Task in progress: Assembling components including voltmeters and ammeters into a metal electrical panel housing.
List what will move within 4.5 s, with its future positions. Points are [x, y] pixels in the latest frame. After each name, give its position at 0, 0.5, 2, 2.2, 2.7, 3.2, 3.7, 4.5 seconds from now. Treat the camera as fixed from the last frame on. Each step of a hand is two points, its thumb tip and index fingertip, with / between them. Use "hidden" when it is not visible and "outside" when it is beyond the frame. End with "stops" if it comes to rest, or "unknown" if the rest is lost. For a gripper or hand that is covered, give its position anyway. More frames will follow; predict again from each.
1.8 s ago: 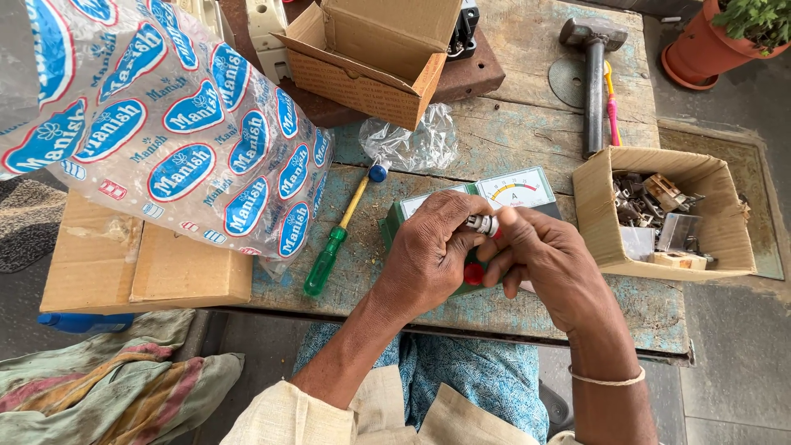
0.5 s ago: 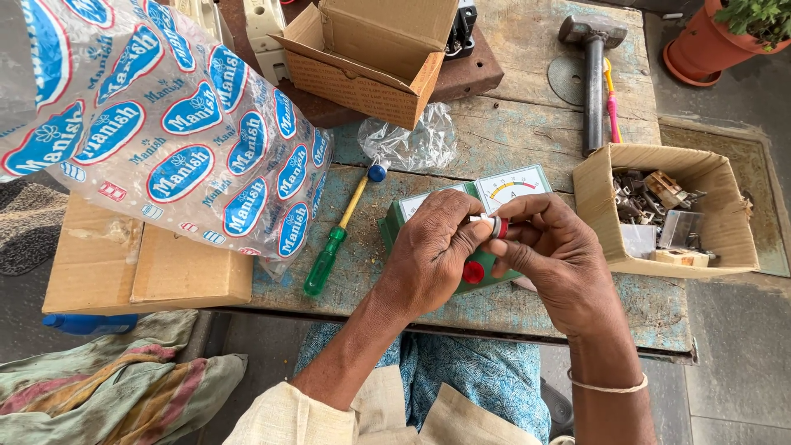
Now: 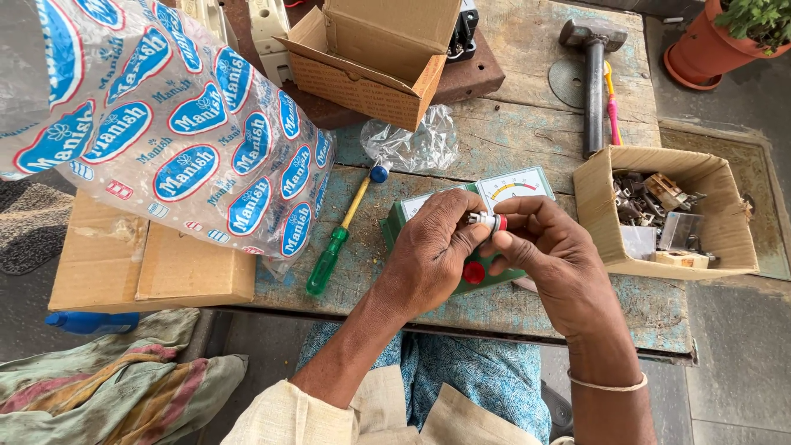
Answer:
red indicator lamp with white body: [492, 221] [490, 220] [498, 208] [498, 210] [494, 215] [494, 215] [510, 208] [534, 234]
left hand: [485, 226]/[484, 209] [482, 224]/[480, 207] [478, 202]/[495, 211] [480, 203]/[494, 213] [479, 205]/[491, 211] [480, 202]/[489, 211] [472, 204]/[476, 201] [467, 190]/[482, 188]
right hand: [501, 233]/[493, 216] [510, 220]/[493, 211] [498, 230]/[502, 193] [496, 233]/[498, 195] [490, 238]/[490, 200] [489, 240]/[495, 199] [508, 231]/[520, 195] [541, 242]/[549, 222]

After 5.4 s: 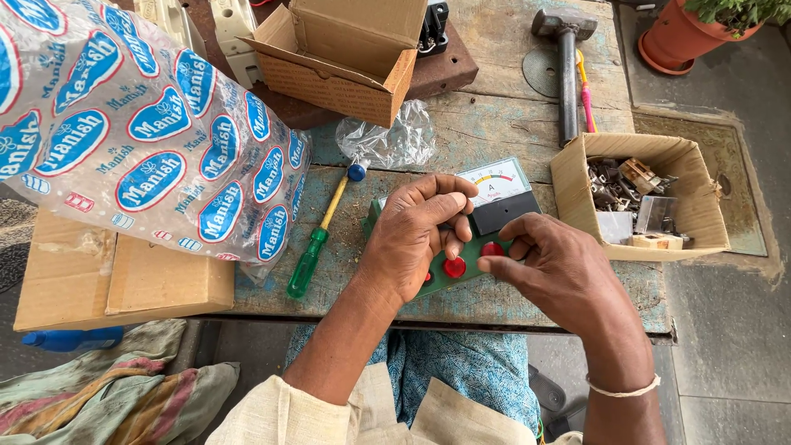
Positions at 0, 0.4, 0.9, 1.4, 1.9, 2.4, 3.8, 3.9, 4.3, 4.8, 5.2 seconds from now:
green metal meter panel: [467, 231] [467, 231] [467, 231] [467, 231] [467, 231] [467, 231] [473, 223] [474, 224] [471, 226] [467, 219] [471, 213]
red indicator lamp with white body: [491, 252] [492, 251] [492, 251] [492, 251] [492, 251] [492, 251] [456, 187] [457, 188] [459, 189] [456, 187] [462, 183]
white plastic ring nut: hidden hidden [456, 225] [458, 226] [555, 204] [555, 216] [475, 185] [476, 187] [470, 190] [463, 187] [469, 186]
small black washer: hidden [488, 235] [505, 216] [465, 226] [549, 200] hidden hidden hidden hidden hidden hidden
left hand: [458, 195]/[473, 194] [478, 212]/[485, 194] [445, 174]/[488, 191] [423, 168]/[490, 173] [500, 266]/[504, 201] [459, 295]/[495, 253] [432, 218]/[443, 186] [433, 219]/[446, 188] [439, 220]/[452, 187] [439, 215]/[445, 171] [447, 219]/[452, 167]
right hand: [478, 259]/[506, 247] [501, 235]/[502, 202] [498, 236]/[501, 204] [466, 245]/[467, 212] [561, 200]/[547, 195] [565, 213]/[557, 211] [484, 177]/[480, 169] [484, 179]/[479, 172] [475, 181]/[475, 176] [470, 194]/[469, 177] [460, 201]/[475, 174]

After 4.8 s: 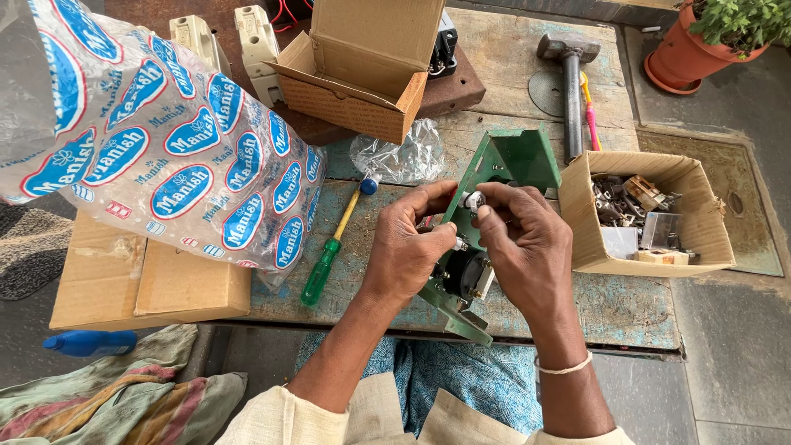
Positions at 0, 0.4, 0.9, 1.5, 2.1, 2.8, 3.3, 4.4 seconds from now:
left hand: [452, 229]/[459, 186] [460, 232]/[465, 183] [465, 236]/[470, 186] [463, 236]/[470, 189] [463, 236]/[470, 190] [464, 238]/[470, 192] stops
right hand: [483, 208]/[482, 192] [473, 215]/[488, 189] [476, 221]/[492, 194] [472, 223]/[492, 205] [476, 221]/[493, 203] [475, 225]/[495, 199] [471, 224]/[495, 195] [477, 216]/[493, 209]

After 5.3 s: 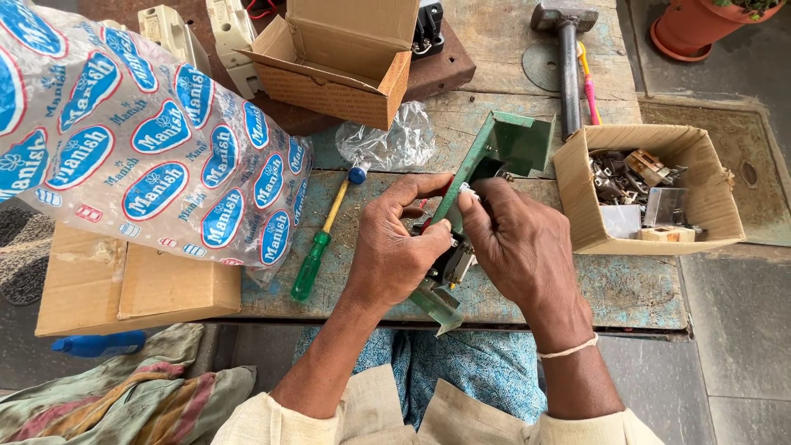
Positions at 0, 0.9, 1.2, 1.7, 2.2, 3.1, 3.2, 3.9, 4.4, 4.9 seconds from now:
green metal meter panel: [471, 218] [475, 219] [477, 219] [477, 221] [481, 222] [488, 226] [490, 229] [481, 240] stops
red indicator lamp with white body: [466, 190] [471, 199] [475, 198] [475, 196] [479, 199] [488, 203] [491, 204] [482, 211] stops
left hand: [447, 226]/[456, 176] [451, 229]/[461, 182] [457, 229]/[465, 184] [454, 226]/[463, 184] [460, 229]/[467, 186] [463, 229]/[475, 191] [464, 203]/[476, 189] [458, 200]/[474, 191] stops
right hand: [464, 201]/[480, 193] [469, 212]/[481, 188] [466, 214]/[488, 186] [464, 208]/[482, 191] [467, 213]/[488, 180] [478, 207]/[498, 203] [479, 211]/[497, 202] [469, 222]/[489, 201] stops

